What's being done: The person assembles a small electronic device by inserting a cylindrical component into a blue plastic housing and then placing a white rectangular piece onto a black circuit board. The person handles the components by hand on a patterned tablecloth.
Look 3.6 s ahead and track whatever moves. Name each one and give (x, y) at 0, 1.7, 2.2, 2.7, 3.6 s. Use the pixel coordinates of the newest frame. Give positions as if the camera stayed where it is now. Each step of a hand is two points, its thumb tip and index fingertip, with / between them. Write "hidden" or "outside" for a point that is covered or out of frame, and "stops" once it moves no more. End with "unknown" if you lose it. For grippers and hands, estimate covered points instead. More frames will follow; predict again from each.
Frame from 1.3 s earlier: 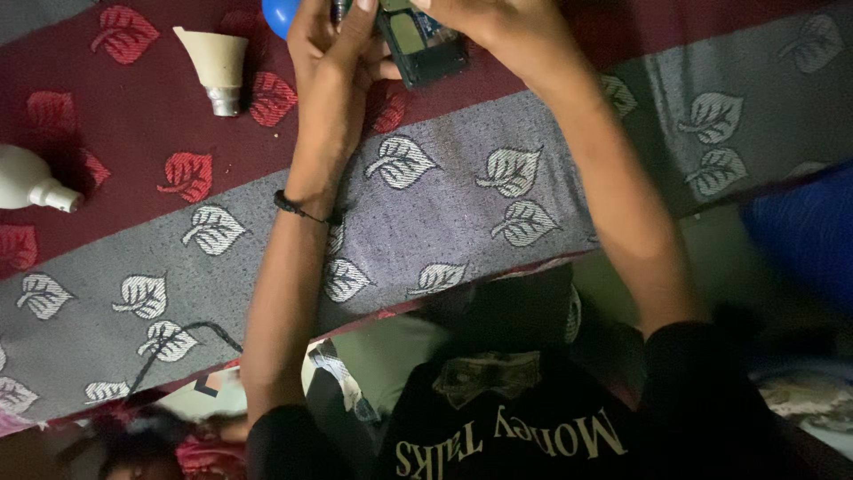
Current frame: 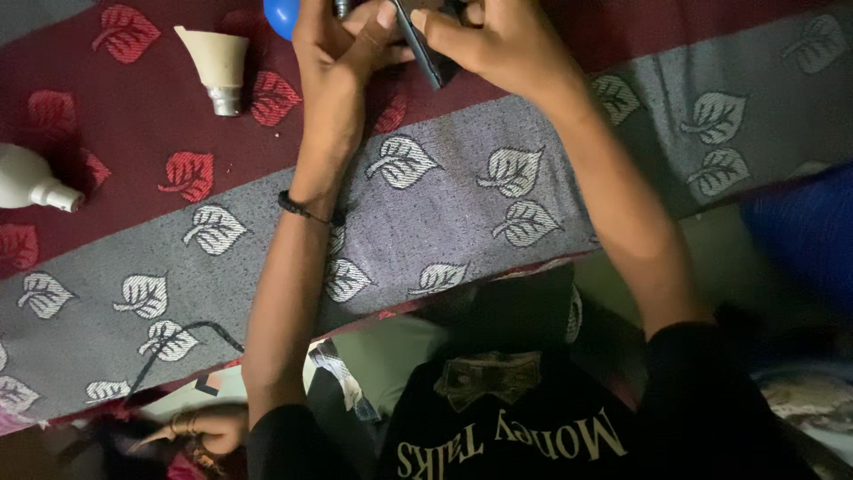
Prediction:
black phone with exposed circuit board: (418, 37) (433, 18) (422, 14) (434, 33) (444, 28)
left hand: (385, 9)/outside (394, 13)/outside (386, 25)/outside (402, 27)/(390, 15) (423, 34)/(408, 5)
right hand: (425, 21)/(450, 25) (418, 32)/outside unknown

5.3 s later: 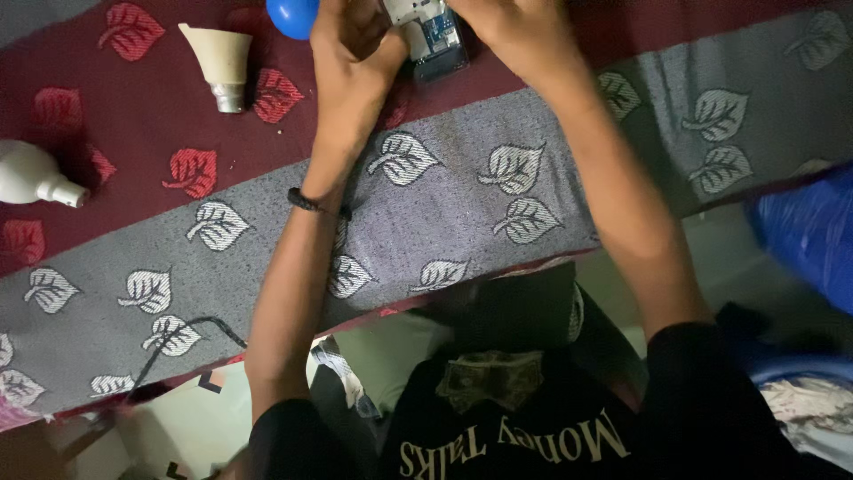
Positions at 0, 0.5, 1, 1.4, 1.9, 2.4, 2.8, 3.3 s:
left hand: (403, 29)/outside (401, 26)/(385, 3) (403, 22)/outside (406, 13)/outside (391, 1)/outside (396, 5)/outside (403, 7)/(386, 5) (407, 8)/(384, 11)

